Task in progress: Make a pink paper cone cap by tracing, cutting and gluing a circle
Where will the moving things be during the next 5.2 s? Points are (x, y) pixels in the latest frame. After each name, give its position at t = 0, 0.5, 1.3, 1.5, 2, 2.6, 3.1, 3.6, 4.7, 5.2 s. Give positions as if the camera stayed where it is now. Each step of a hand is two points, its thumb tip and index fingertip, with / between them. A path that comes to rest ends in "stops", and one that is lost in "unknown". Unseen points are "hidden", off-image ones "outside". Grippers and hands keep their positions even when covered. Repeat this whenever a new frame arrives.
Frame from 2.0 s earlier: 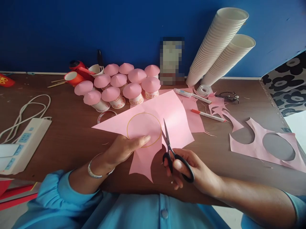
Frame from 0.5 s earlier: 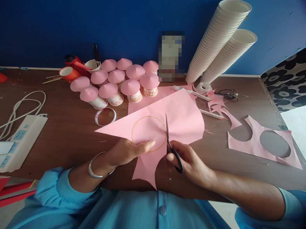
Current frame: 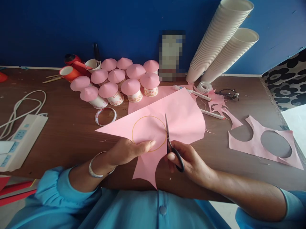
pink paper with traced circle: (151, 133) (150, 132) (150, 132) (150, 132) (149, 131) (149, 130) (148, 130) (148, 129) (146, 128) (146, 127)
left hand: (158, 139)/(157, 135) (158, 140)/(157, 140) (157, 138)/(158, 134) (156, 138)/(157, 133) (155, 137)/(155, 141) (155, 137)/(154, 136) (154, 136)/(148, 139) (153, 134)/(154, 129) (153, 133)/(156, 116) (151, 132)/(157, 115)
right hand: (162, 155)/(169, 159) (163, 155)/(170, 160) (165, 153)/(170, 160) stops

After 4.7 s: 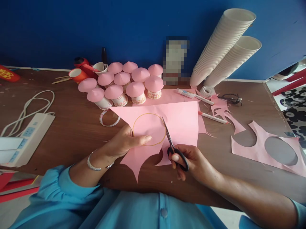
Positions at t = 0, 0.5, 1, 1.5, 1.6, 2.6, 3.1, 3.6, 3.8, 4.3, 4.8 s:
pink paper with traced circle: (150, 129) (149, 129) (148, 128) (148, 129) (148, 129) (151, 135) (150, 135) (149, 135) (149, 135) (148, 135) (146, 135)
left hand: (156, 135)/(160, 119) (155, 134)/(160, 117) (154, 133)/(159, 116) (153, 122)/(158, 117) (152, 119)/(155, 116) (154, 129)/(155, 131) (154, 129)/(157, 129) (152, 129)/(154, 130) (152, 129)/(155, 128) (151, 128)/(147, 131) (151, 128)/(149, 128)

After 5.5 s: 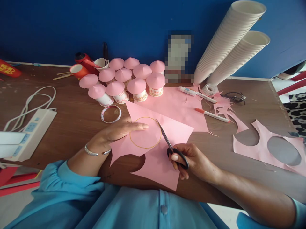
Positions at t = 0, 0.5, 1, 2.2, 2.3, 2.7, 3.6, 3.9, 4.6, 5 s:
black-handled scissors: (171, 147) (171, 145) (176, 142) (175, 138) stops
pink paper with traced circle: (146, 132) (151, 126) (156, 120) (159, 123) stops
right hand: (169, 155)/(176, 166) (172, 152)/(176, 165) (174, 148)/(174, 160) (173, 143)/(172, 152) (173, 143)/(172, 152) (173, 142)/(173, 152) (173, 142)/(172, 153) stops

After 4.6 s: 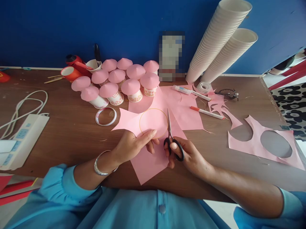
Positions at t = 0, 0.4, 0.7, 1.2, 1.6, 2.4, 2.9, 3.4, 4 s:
pink paper with traced circle: (153, 123) (153, 124) (152, 123) (152, 122) (152, 122) (150, 121) (149, 119) stops
left hand: (156, 130)/(157, 144) (156, 130)/(156, 144) (156, 130)/(154, 144) (154, 129)/(153, 142) (153, 129)/(152, 139) (151, 127)/(149, 139) (149, 125)/(148, 137) (147, 124)/(145, 136) (147, 120)/(145, 137)

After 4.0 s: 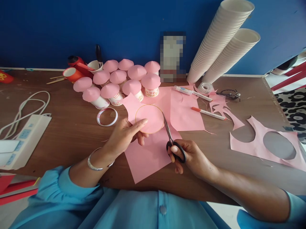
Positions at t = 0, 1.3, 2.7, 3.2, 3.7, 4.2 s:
pink paper with traced circle: (150, 119) (154, 128) (152, 126) (150, 125) stops
left hand: (148, 121)/(146, 137) (154, 130)/(147, 146) (150, 127)/(143, 144) (149, 124)/(139, 140) (149, 123)/(139, 139) (148, 123)/(140, 137)

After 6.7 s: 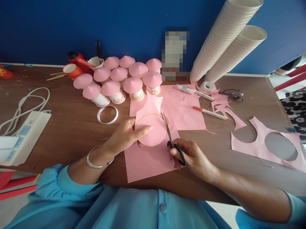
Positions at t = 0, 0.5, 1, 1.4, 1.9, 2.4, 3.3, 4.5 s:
left hand: (154, 127)/(144, 138) (154, 127)/(143, 137) (154, 125)/(143, 135) (153, 125)/(145, 138) (155, 126)/(145, 140) (155, 125)/(145, 139) (156, 127)/(149, 135) (153, 122)/(150, 124)

